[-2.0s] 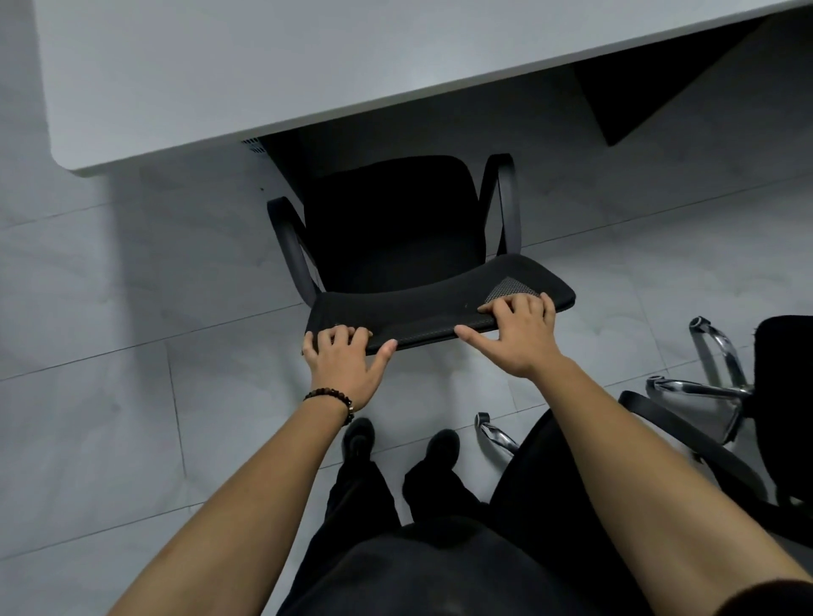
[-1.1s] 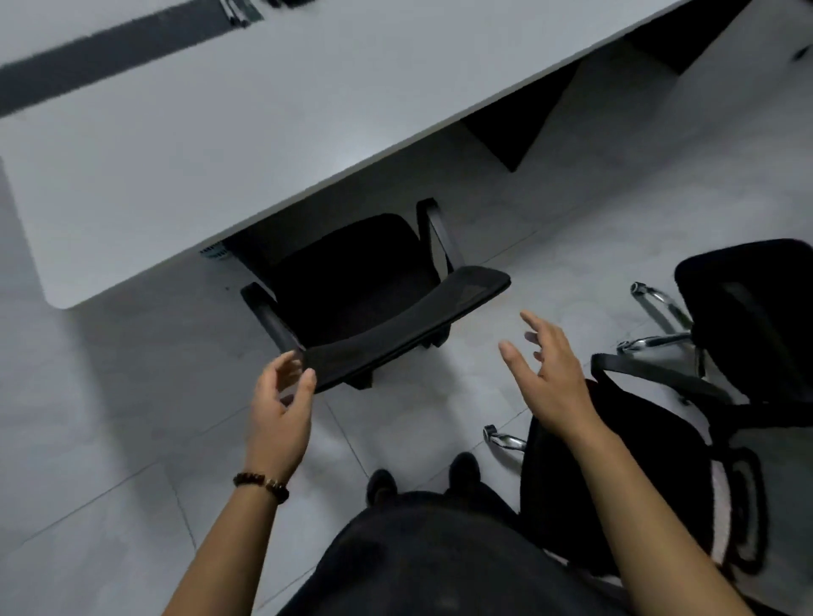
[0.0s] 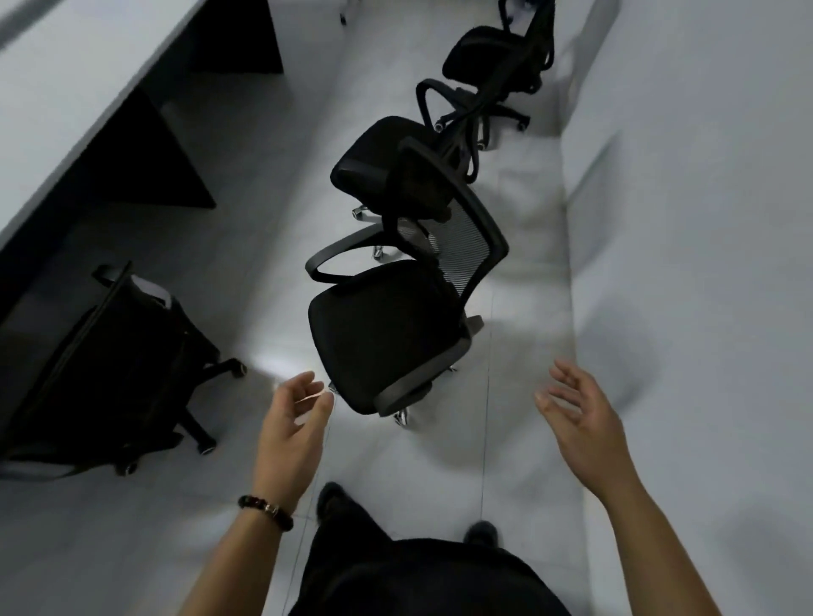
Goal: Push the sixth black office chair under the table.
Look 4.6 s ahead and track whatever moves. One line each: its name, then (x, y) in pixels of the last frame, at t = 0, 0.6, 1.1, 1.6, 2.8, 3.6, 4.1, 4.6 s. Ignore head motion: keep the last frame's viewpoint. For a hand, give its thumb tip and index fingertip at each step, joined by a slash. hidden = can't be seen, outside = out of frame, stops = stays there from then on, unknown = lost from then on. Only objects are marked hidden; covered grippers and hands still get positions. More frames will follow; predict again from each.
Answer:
black office chair: (400, 318) (400, 318) (400, 318) (401, 325) (382, 286) (301, 218) (234, 196) (188, 193)
left hand: (327, 392)/(317, 372) (407, 256)/(395, 251) (383, 208)/(372, 210) (470, 230)/(469, 243) (410, 238)/(414, 260) (293, 148)/(298, 164) (206, 114)/(214, 146) (151, 104)/(164, 132)
right hand: (538, 395)/(553, 361) (547, 226)/(549, 205) (428, 133)/(415, 124) (445, 176)/(447, 186) (451, 189)/(459, 201) (327, 110)/(336, 120) (237, 80)/(251, 101) (180, 78)/(195, 89)

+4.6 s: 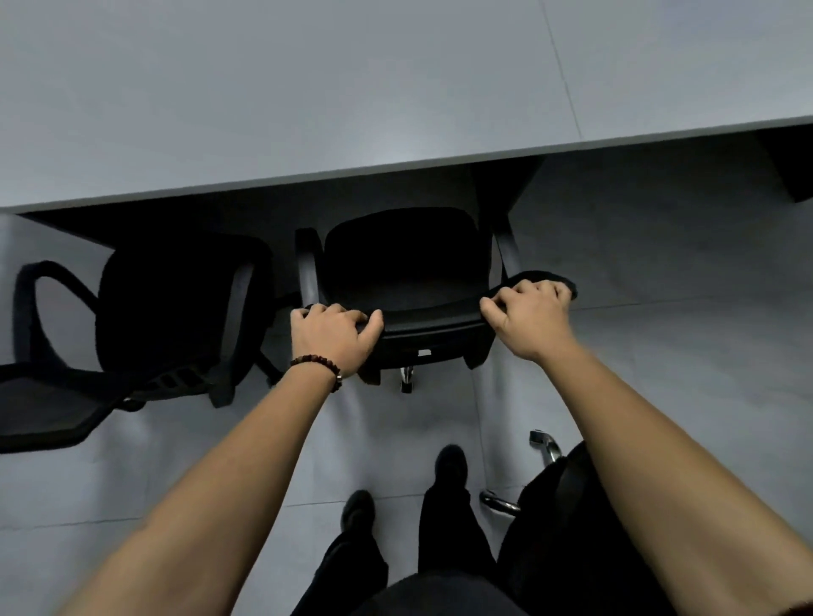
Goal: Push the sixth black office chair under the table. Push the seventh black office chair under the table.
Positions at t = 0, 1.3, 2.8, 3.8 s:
black office chair: (584, 546) (584, 546) (584, 546) (702, 512)
left hand: (376, 311)/(366, 326) (326, 359)/(328, 334) outside outside
right hand: (487, 300)/(499, 309) (512, 380)/(535, 344) outside outside

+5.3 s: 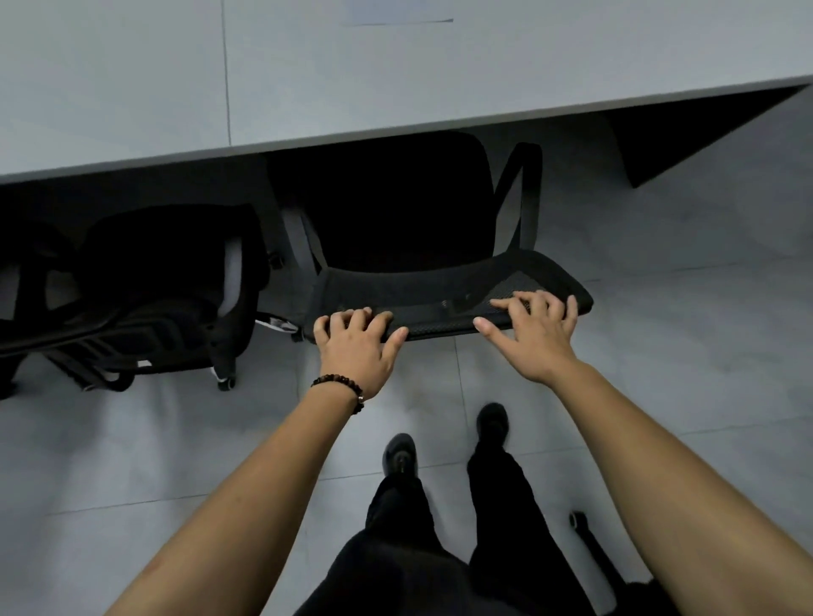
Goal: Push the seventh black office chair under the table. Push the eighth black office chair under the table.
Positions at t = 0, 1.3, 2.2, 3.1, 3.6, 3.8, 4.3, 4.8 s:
left hand: (399, 330)/(385, 314) (418, 345)/(389, 332) (477, 540)/(489, 523) outside outside outside outside outside
right hand: (482, 319)/(497, 302) (510, 336)/(518, 307) outside outside outside outside outside outside

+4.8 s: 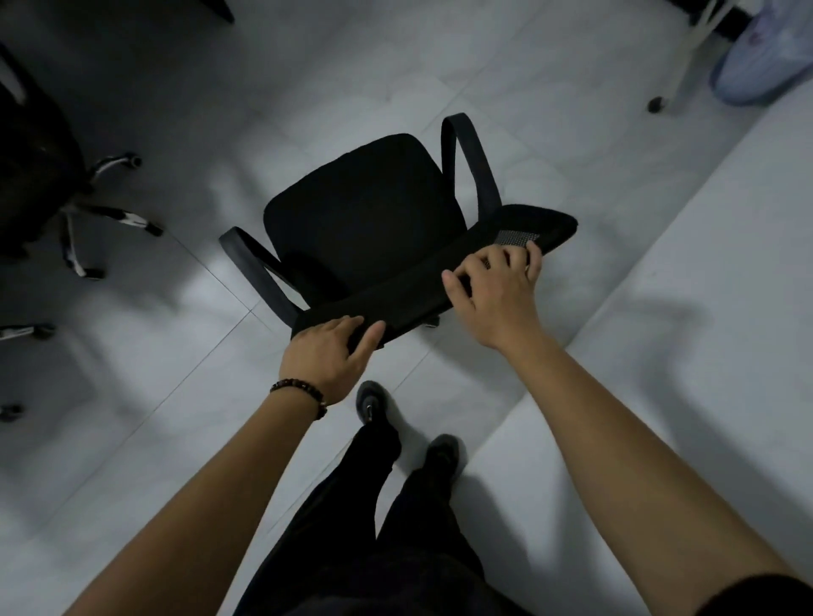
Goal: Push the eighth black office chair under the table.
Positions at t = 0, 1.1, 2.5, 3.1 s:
black office chair: (381, 241) (218, 119) (131, 14) (131, 14)
left hand: (382, 324)/(363, 318) (108, 54)/(129, 89) outside outside
right hand: (452, 271)/(464, 284) (181, 9)/(205, 24) outside outside

